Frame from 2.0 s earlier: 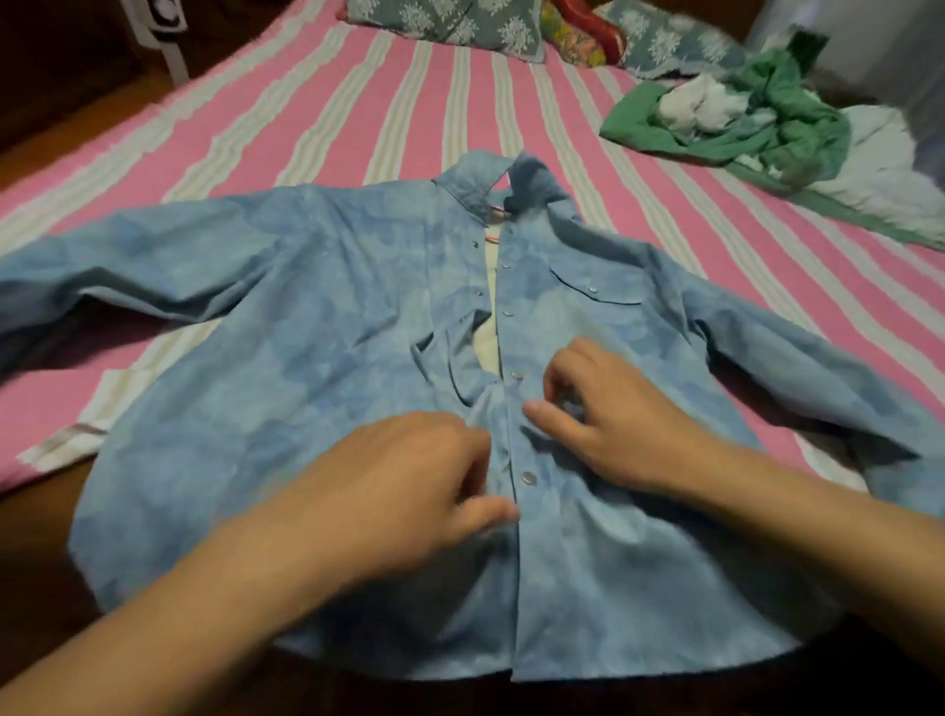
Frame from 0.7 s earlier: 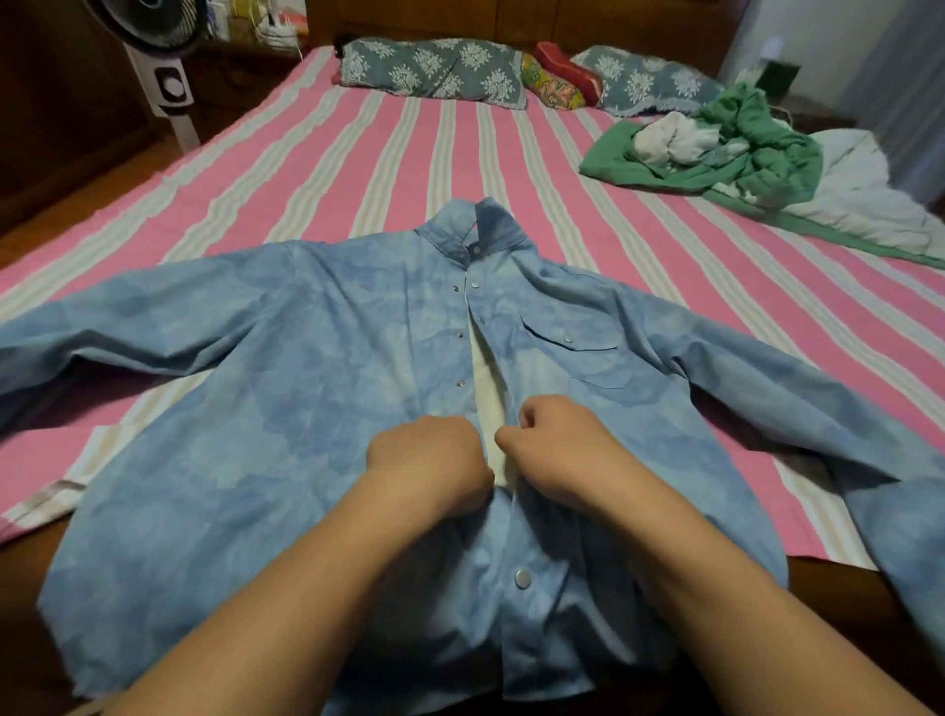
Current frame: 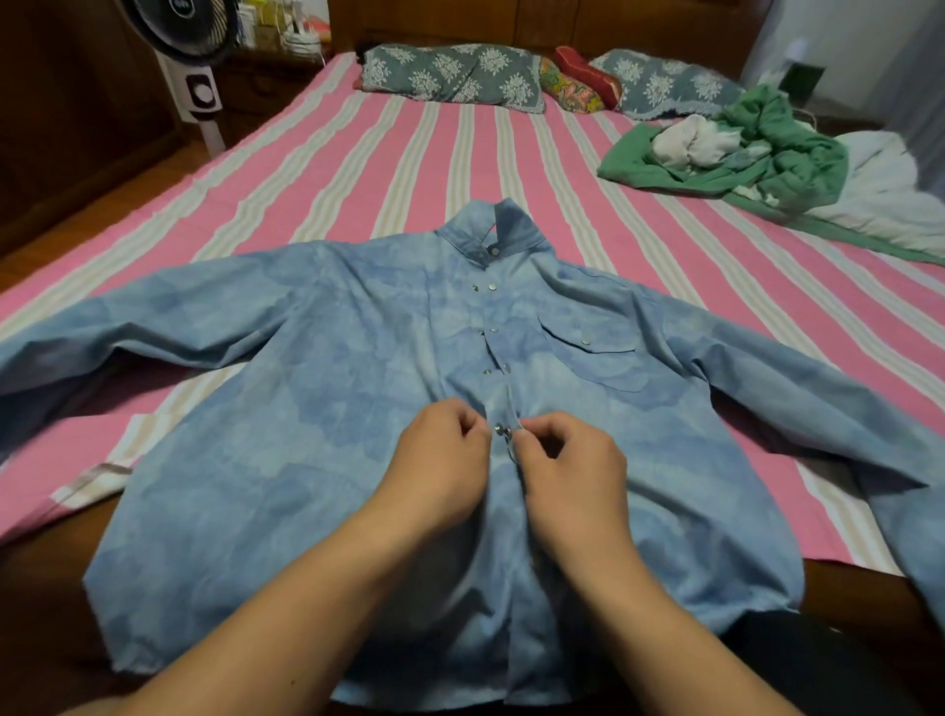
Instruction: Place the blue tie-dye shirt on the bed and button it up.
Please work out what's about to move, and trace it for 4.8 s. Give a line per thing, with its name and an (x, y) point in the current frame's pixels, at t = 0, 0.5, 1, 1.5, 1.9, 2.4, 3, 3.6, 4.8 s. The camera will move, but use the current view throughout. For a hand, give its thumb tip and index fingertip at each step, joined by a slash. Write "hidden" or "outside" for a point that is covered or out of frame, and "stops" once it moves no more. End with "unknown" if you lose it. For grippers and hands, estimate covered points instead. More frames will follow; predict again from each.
blue tie-dye shirt: (480, 391) (481, 393) (480, 387) (488, 388) (487, 395) (491, 366) (495, 381) (493, 392) (488, 390)
left hand: (479, 415)/(481, 440) (488, 425)/(487, 452) (502, 414)/(483, 429) (517, 449)/(476, 426) (443, 335)/(457, 340) (509, 378)/(459, 372) (498, 367)/(494, 365) (494, 368)/(497, 365) (471, 316)/(473, 329)
right hand: (519, 425)/(513, 426) (511, 434)/(505, 426) (506, 451)/(488, 439) (523, 452)/(498, 449) (532, 328)/(514, 320) (520, 400)/(530, 401) (527, 345)/(520, 357) (507, 363)/(504, 368) (573, 310)/(552, 304)

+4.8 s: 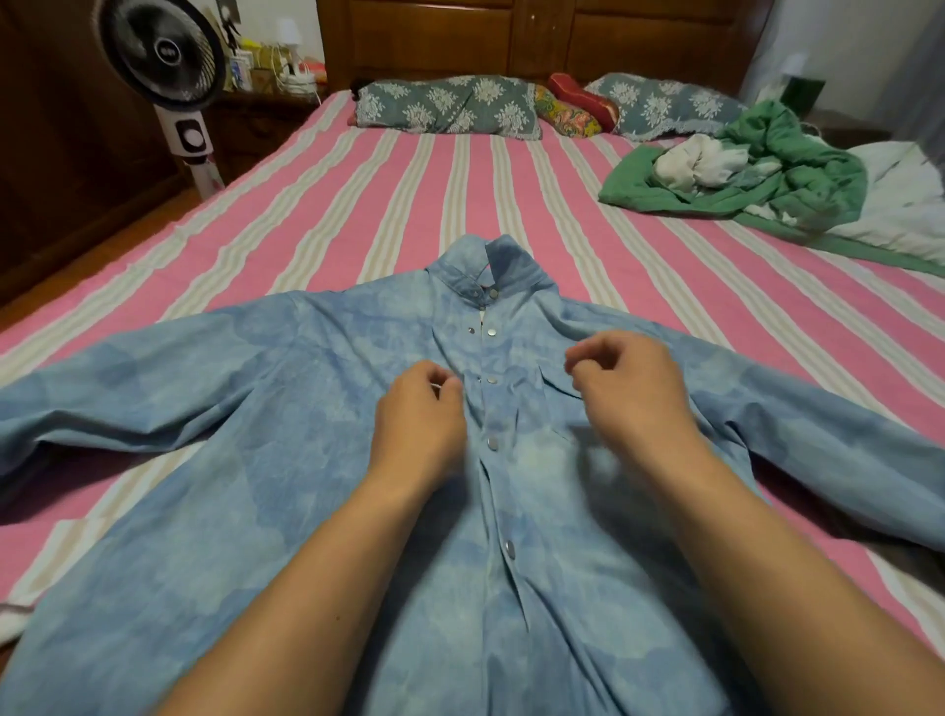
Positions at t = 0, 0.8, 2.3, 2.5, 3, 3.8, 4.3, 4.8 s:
blue tie-dye shirt: (484, 465) (492, 455) (491, 443) (491, 446) (493, 448) (494, 450) (486, 426) (487, 425)
left hand: (461, 378)/(464, 392) (484, 383)/(459, 388) (483, 360)/(468, 349) (484, 365)/(469, 355) (490, 355)/(473, 360) (491, 358)/(481, 366) (475, 318)/(467, 315) (480, 337)/(453, 335)
right hand: (579, 369)/(555, 363) (512, 387)/(514, 379) (495, 348)/(493, 357) (495, 354)/(489, 358) (504, 386)/(479, 376) (505, 314)/(499, 301) (500, 295)/(510, 301) (480, 345)/(505, 336)

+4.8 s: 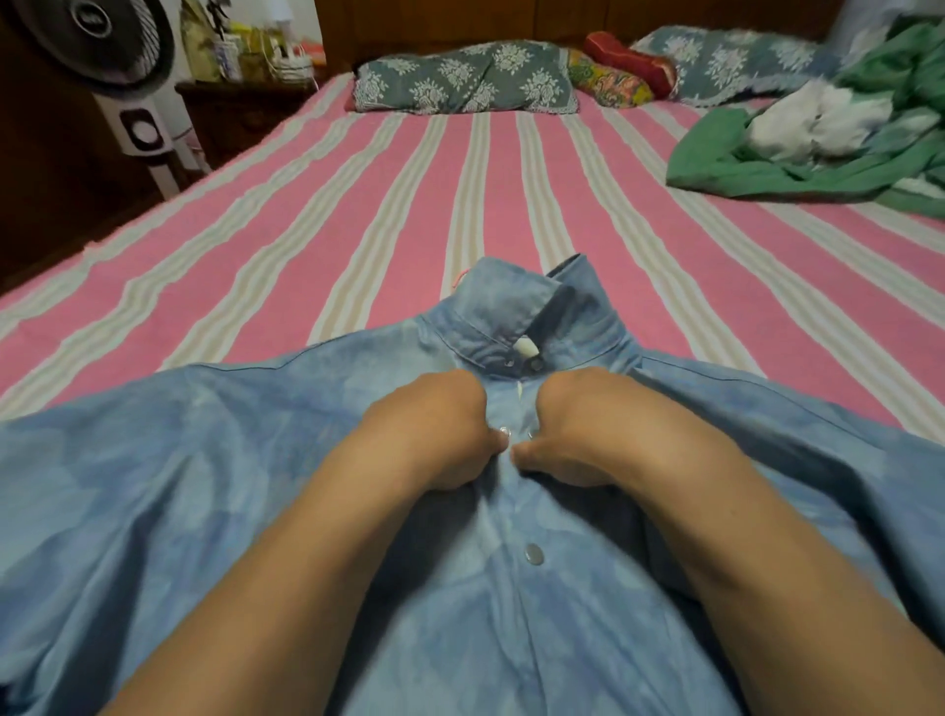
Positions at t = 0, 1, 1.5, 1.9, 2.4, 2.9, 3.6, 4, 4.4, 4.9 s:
blue tie-dye shirt: (524, 613) (538, 596) (538, 597) (541, 598) (541, 602) (538, 588) (530, 566) (521, 575) (531, 588) (533, 579)
left hand: (507, 430)/(459, 435) (502, 364)/(482, 386) (519, 410)/(517, 393) (516, 410)/(494, 386) (503, 425)/(506, 400) (462, 338)/(481, 329) (535, 330)/(581, 238) (497, 371)/(496, 381) (508, 372)/(504, 381) (503, 371)/(516, 378)
right hand: (508, 453)/(553, 440) (552, 382)/(558, 407) (577, 401)/(539, 402) (531, 399)/(531, 401) (519, 402)/(532, 402) (579, 325)/(560, 316) (590, 354)/(595, 358) (560, 367)/(553, 359) (514, 378)/(519, 367) (513, 386)/(518, 374)

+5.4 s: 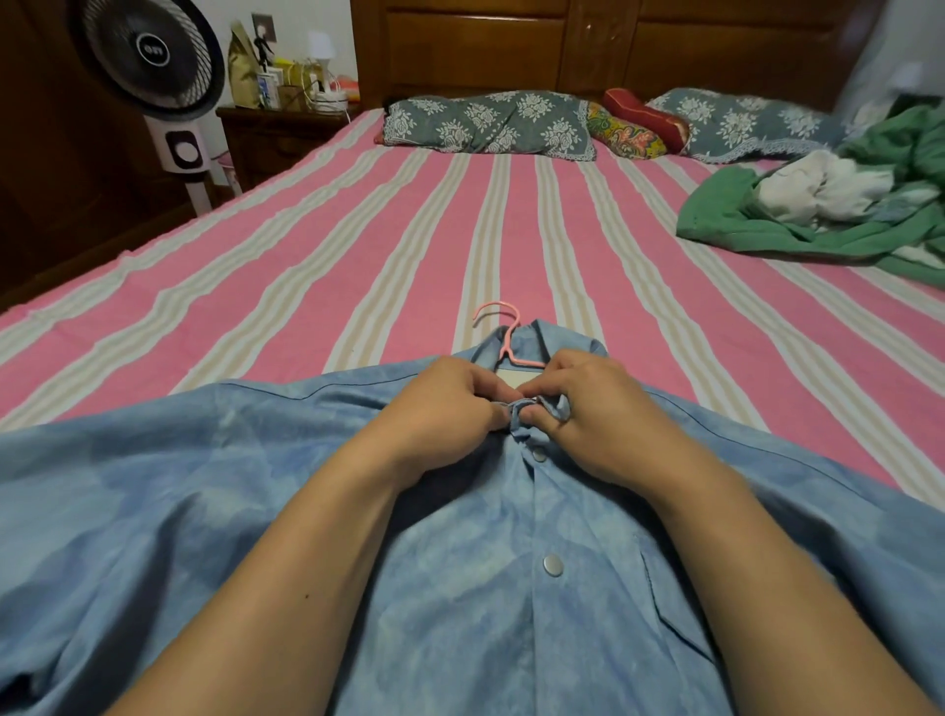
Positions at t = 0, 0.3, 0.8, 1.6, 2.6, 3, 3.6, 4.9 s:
blue tie-dye shirt: (532, 617) (532, 619) (530, 617) (524, 656) hidden hidden hidden hidden
pink clothes hanger: (506, 348) (506, 348) (506, 348) (527, 273) hidden hidden hidden hidden
left hand: (513, 410)/(530, 410) (501, 408)/(492, 389) (471, 377)/(477, 375) (422, 429)/(475, 397) unknown
right hand: (516, 402)/(508, 385) (516, 413)/(506, 409) (525, 405)/(535, 411) (633, 332)/(632, 311) unknown

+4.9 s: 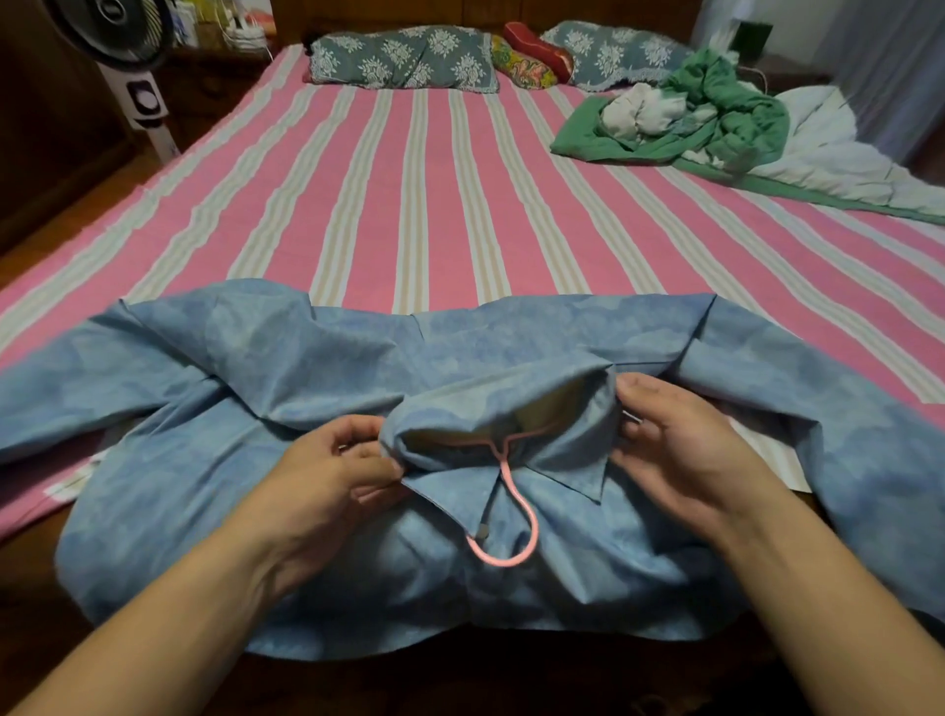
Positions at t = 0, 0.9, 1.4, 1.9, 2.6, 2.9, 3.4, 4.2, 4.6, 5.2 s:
blue tie-dye shirt: (458, 421) (455, 415) (459, 421) (431, 457) (416, 460) (399, 473) (415, 460) (428, 376) (430, 383) (315, 386)
pink clothes hanger: (503, 462) (495, 452) (495, 454) (481, 438) (476, 441) (485, 450) (493, 315) (462, 218) stops
left hand: (404, 475)/(408, 435) (372, 429)/(381, 433) (421, 452)/(427, 416) (357, 372)/(356, 392) (405, 337)/(408, 356) (322, 269)/(342, 266) (295, 296)/(312, 325) (340, 356)/(329, 335) (26, 434)/(3, 404) outside
right hand: (606, 380)/(584, 377) (613, 411)/(613, 392) (553, 419)/(541, 391) (632, 318)/(638, 335) (488, 485)/(475, 453) (484, 350)/(472, 344) (464, 311)/(470, 315) (436, 320)/(444, 300) (208, 406)/(196, 336) outside

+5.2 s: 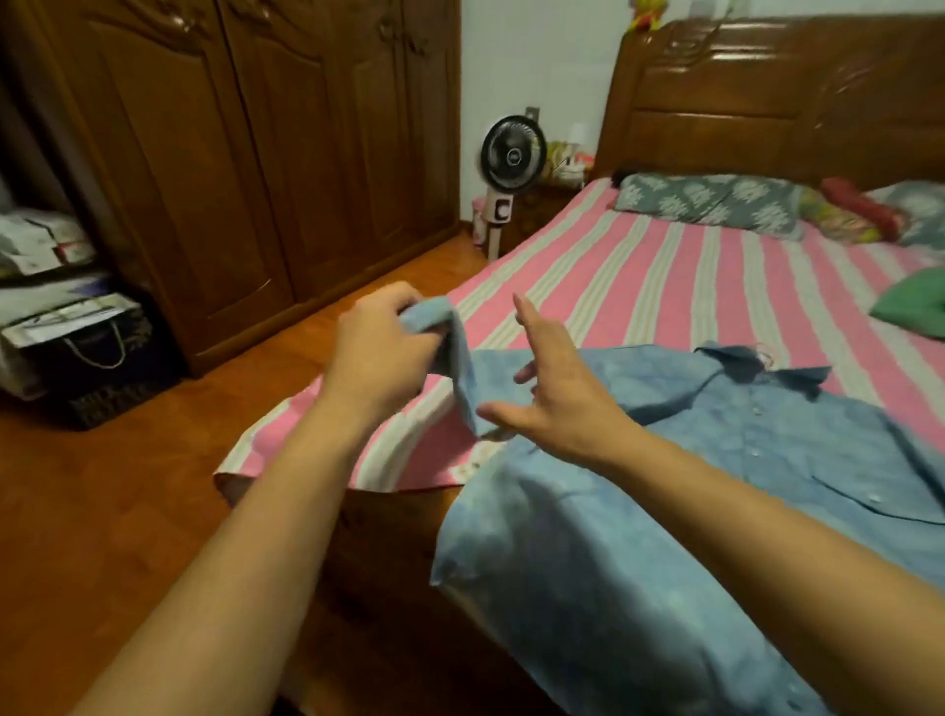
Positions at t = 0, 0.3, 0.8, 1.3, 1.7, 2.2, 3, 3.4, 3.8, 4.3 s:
blue tie-dye shirt: (731, 495) (769, 531) (788, 545) (786, 551) (791, 498) (793, 496) (789, 523) stops
left hand: (437, 327)/(437, 322) (735, 311)/(754, 244) (707, 531)/(734, 509) (831, 536)/(829, 536) (833, 597)/(816, 525) (829, 588)/(831, 564) (822, 595)/(796, 588) (780, 615)/(790, 614) (778, 571)/(776, 589) (759, 591)/(771, 591)
right hand: (482, 400)/(511, 292) (922, 409)/(912, 433) outside (900, 553)/(894, 551) (877, 541)/(871, 521) (879, 560)/(878, 546) (827, 569)/(836, 588) (857, 565)/(851, 568) (826, 592)/(830, 600) (818, 606)/(820, 608)

